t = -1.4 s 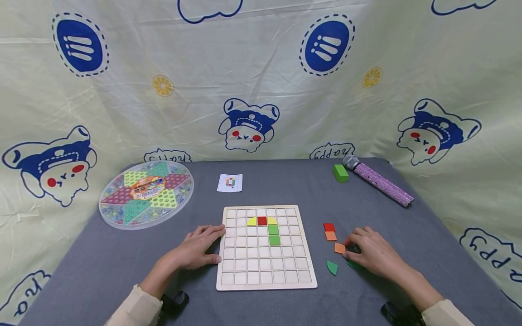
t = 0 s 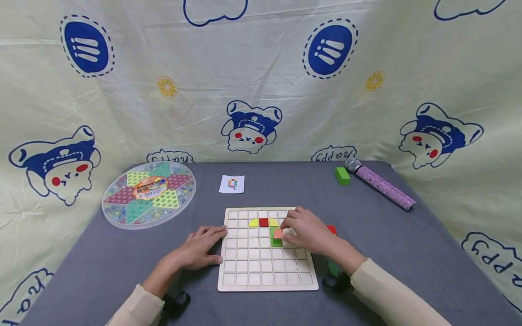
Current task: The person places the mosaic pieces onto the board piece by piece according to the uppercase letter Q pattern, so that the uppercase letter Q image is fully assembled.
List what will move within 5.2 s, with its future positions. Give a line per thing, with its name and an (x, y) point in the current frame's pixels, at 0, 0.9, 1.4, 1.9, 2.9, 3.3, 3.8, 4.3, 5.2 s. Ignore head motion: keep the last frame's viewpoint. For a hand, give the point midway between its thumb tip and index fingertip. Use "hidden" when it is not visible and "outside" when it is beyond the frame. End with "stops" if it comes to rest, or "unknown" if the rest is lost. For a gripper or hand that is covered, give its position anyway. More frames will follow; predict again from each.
orange square tile: (278, 234) (256, 231) stops
orange square tile: (332, 238) (332, 238) (332, 238) (332, 238) (332, 238) (332, 238) (332, 239) (331, 238) (304, 239)
right hand: (291, 233) (270, 230) (267, 230) (272, 229) (326, 235) (338, 240) (344, 241) (342, 238) (315, 238)

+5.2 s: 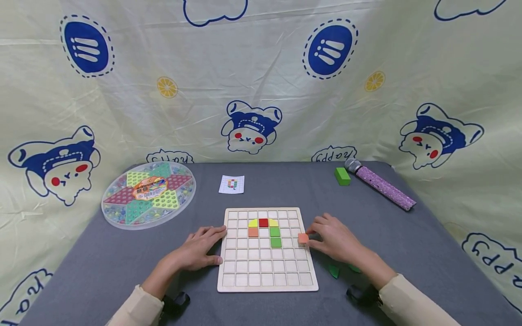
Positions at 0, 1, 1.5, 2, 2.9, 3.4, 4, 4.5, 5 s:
orange square tile: (303, 239) (258, 242) (254, 243) stops
green quarter-circle tile: (334, 272) (334, 272) (334, 272) (334, 272) (334, 272) (333, 270) (333, 268) (332, 268) (313, 260)
right hand: (315, 238) (271, 240) (267, 242) (267, 242) (321, 245) (341, 262) (343, 269) (343, 269) (324, 261)

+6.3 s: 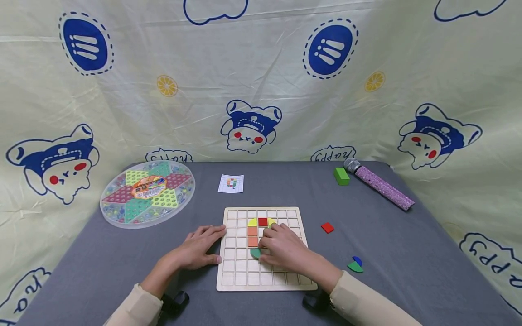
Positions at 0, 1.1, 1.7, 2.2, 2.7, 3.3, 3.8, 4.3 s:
red square tile: (327, 227) (327, 227) (327, 227) (327, 227) (327, 227) (327, 226) (328, 226) (313, 230)
right hand: (270, 252) (269, 251) (299, 244) (324, 231) (333, 226) (337, 226) (339, 226) (324, 229)

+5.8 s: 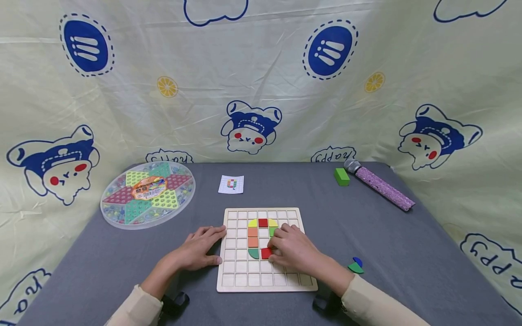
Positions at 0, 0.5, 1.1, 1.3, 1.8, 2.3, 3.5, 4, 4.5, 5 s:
green quarter-circle tile: (356, 268) (356, 268) (356, 268) (356, 268) (356, 268) (355, 268) (352, 264) (346, 264) (314, 260) (289, 256)
right hand: (280, 251) (279, 251) (305, 251) (317, 254) (349, 266) (363, 273) (360, 266) (351, 263) (321, 259) (297, 254)

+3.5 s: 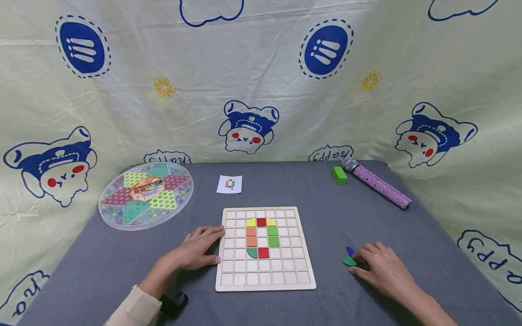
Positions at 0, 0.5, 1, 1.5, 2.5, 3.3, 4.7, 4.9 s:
green quarter-circle tile: (350, 262) (344, 262) (312, 258) (287, 255) (274, 252) stops
right hand: (358, 264) (349, 261) (319, 257) (295, 252) (282, 250) (290, 248) (351, 250) (352, 250)

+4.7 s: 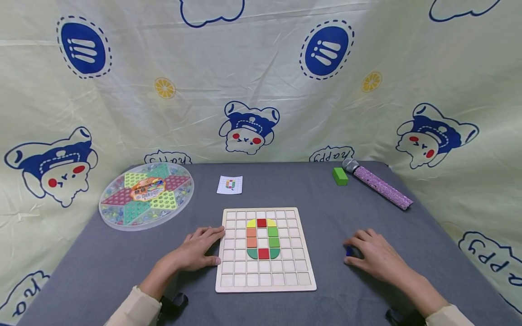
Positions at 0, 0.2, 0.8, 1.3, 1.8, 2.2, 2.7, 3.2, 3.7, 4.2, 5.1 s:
blue semicircle tile: (349, 251) (349, 252) (349, 258) (348, 260) (342, 260) (341, 259) (339, 259) (312, 259) (285, 263) (276, 264) hidden
right hand: (351, 251) (352, 251) (358, 259) (357, 264) (351, 262) (348, 258) (346, 258) (320, 258) (294, 262) (284, 262) unknown

